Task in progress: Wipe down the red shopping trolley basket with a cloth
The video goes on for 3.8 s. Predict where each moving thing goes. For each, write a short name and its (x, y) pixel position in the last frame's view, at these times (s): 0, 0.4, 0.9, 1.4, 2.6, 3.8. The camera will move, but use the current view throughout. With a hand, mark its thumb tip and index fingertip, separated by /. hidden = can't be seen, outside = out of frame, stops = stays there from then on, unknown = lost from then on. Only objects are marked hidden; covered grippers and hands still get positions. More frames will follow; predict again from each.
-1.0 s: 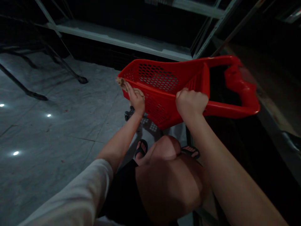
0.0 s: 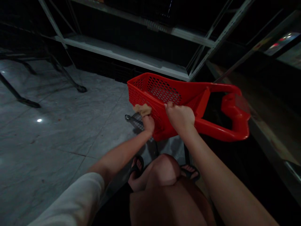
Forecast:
red shopping trolley: (174, 107) (180, 110) (178, 118) (180, 112) (170, 97) (142, 90)
beige cloth: (157, 106) (166, 105) (139, 118) (161, 142) hidden (165, 116)
right hand: (168, 106)/(171, 109) (178, 116)/(178, 117) (192, 125)/(196, 127) (162, 131)/(164, 126) (156, 127)/(158, 123) (163, 122)/(164, 116)

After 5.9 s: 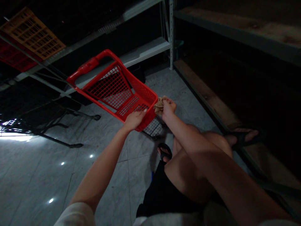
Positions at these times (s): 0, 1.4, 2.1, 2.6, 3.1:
red shopping trolley: hidden (123, 92) (124, 93) (128, 89) (130, 90)
beige cloth: (160, 105) (144, 130) (153, 117) (160, 107) hidden
right hand: (162, 101)/(165, 99) (146, 123)/(148, 122) unknown

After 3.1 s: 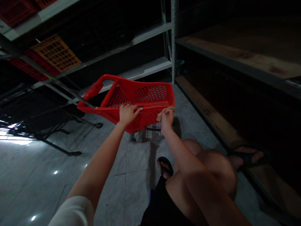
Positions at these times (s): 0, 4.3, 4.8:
red shopping trolley: (134, 104) (131, 113) (136, 114)
beige cloth: hidden (147, 127) (171, 104)
left hand: (142, 109)/(137, 111) (139, 120)/(132, 122) (109, 125)/(112, 119)

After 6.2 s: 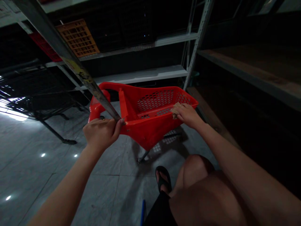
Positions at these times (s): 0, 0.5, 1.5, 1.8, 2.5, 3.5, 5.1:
red shopping trolley: (147, 114) (148, 113) (159, 110) (156, 109) (156, 110) (160, 103) hidden
beige cloth: (176, 110) (190, 106) (152, 127) (155, 131) (155, 131) hidden (162, 133)
left hand: (121, 119)/(113, 129) (123, 115)/(116, 124) (138, 108)/(130, 114) (137, 107)/(129, 113) (137, 107)/(129, 113) (158, 112)/(158, 106) unknown
right hand: (177, 115)/(172, 110) (191, 107)/(187, 104) (151, 140)/(144, 130) (150, 144)/(149, 129) (145, 147)/(149, 132) unknown

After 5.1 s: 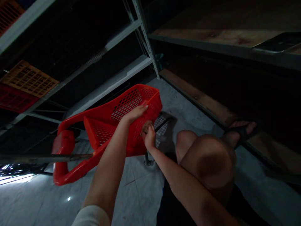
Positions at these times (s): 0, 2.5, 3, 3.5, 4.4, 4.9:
red shopping trolley: hidden (112, 132) (112, 130) (112, 129) (103, 140) (111, 134)
beige cloth: (146, 127) (135, 141) (138, 135) (146, 108) (61, 176) (87, 155)
right hand: (144, 131)/(144, 124) (132, 146)/(135, 143) (136, 141)/(135, 137) (144, 110)/(145, 106) (94, 138)/(96, 140) (107, 138)/(112, 141)

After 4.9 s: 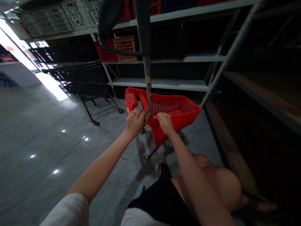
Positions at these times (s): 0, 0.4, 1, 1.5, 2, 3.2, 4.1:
red shopping trolley: (164, 115) (166, 116) (167, 107) (180, 116) (184, 119) (187, 120) hidden
beige cloth: (145, 115) (148, 115) (157, 96) (191, 111) (176, 107) (183, 111) (187, 108)
left hand: (146, 116)/(146, 111) (144, 114)/(148, 111) (154, 96)/(155, 96) (198, 109)/(185, 107) (180, 108)/(173, 107) (184, 115)/(188, 108) (195, 114)/(198, 105)
right hand: (157, 115)/(155, 119) (168, 116)/(169, 121) (167, 113)/(165, 107) (208, 107)/(200, 109) (204, 111)/(198, 107) (210, 115)/(203, 109) unknown

